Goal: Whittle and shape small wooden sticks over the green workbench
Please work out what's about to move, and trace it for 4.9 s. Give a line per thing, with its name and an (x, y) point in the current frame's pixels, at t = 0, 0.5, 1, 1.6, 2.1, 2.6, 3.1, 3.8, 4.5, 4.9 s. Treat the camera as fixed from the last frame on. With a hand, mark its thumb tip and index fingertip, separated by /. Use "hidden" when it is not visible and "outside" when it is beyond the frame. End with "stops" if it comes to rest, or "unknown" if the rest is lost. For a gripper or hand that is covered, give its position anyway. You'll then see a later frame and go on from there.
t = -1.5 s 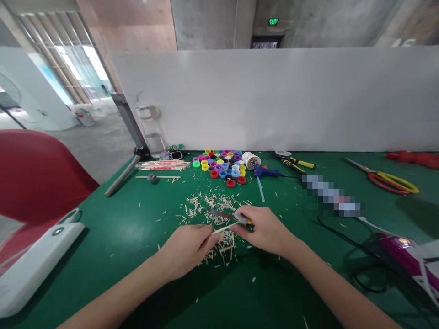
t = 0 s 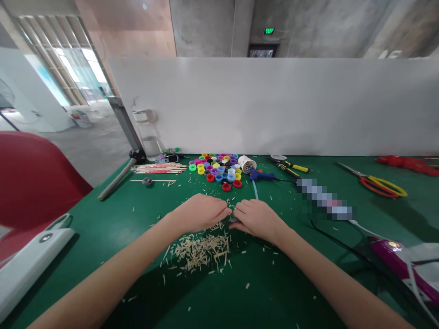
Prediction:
right hand: (229, 228)/(238, 219) (228, 227)/(236, 219) (227, 233)/(232, 219) (229, 226)/(236, 217) (229, 232)/(228, 213) (228, 229)/(235, 221) (228, 228)/(232, 217) (226, 226)/(235, 221) (237, 212)/(235, 206) (237, 218)/(236, 211)

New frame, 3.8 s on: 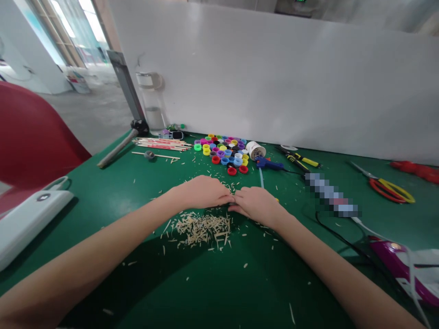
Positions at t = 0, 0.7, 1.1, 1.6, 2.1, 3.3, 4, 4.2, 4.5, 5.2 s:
left hand: (234, 199)/(221, 206) (231, 198)/(215, 203) (232, 198)/(214, 203) (233, 199)/(211, 202) (230, 193)/(209, 200) (233, 200)/(217, 204) (231, 199)/(217, 203) (234, 201)/(218, 204) (231, 194)/(213, 200) (233, 200)/(216, 202)
right hand: (229, 209)/(238, 204) (243, 196)/(241, 189) (242, 202)/(241, 195) (234, 211)/(236, 206) (232, 212)/(238, 207) (231, 207)/(240, 205) (231, 207)/(238, 204) (229, 210)/(237, 206) (233, 205)/(240, 203) (231, 206)/(239, 204)

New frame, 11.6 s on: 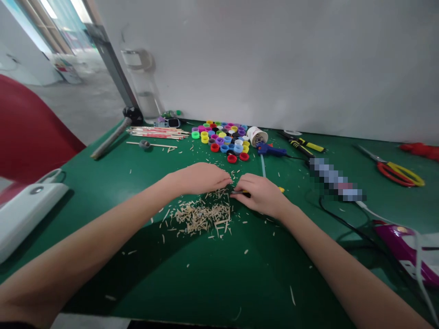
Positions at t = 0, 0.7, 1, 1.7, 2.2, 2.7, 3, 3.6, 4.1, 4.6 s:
yellow and black utility knife: (241, 193) (241, 192) (241, 188) (240, 198) (244, 191) (243, 188) (243, 188) (241, 184) stops

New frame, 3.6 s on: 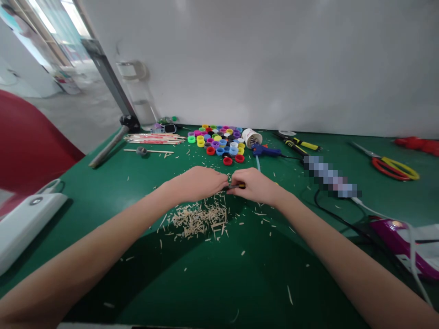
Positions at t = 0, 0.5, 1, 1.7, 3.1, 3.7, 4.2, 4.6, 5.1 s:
yellow and black utility knife: (237, 186) (239, 185) (238, 185) (234, 193) (234, 192) (238, 188) (235, 189) (234, 196) (235, 198)
right hand: (229, 192)/(237, 191) (229, 193)/(238, 190) (229, 194)/(237, 192) (227, 199)/(234, 197) (228, 196)/(234, 195) (230, 191)/(237, 192) (228, 194)/(234, 191) (228, 200)/(234, 200) (230, 200)/(236, 200)

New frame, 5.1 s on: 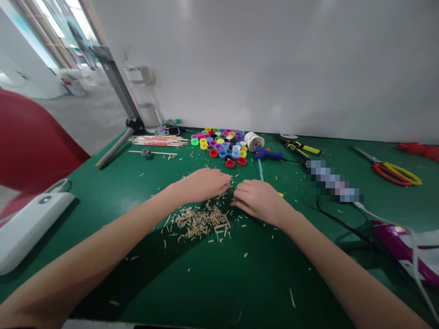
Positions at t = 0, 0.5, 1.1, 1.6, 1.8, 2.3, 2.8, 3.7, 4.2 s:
yellow and black utility knife: (237, 200) (244, 193) stops
right hand: (233, 203)/(239, 202) (236, 196)/(243, 196) (234, 198)/(241, 198) (236, 195)/(246, 196) stops

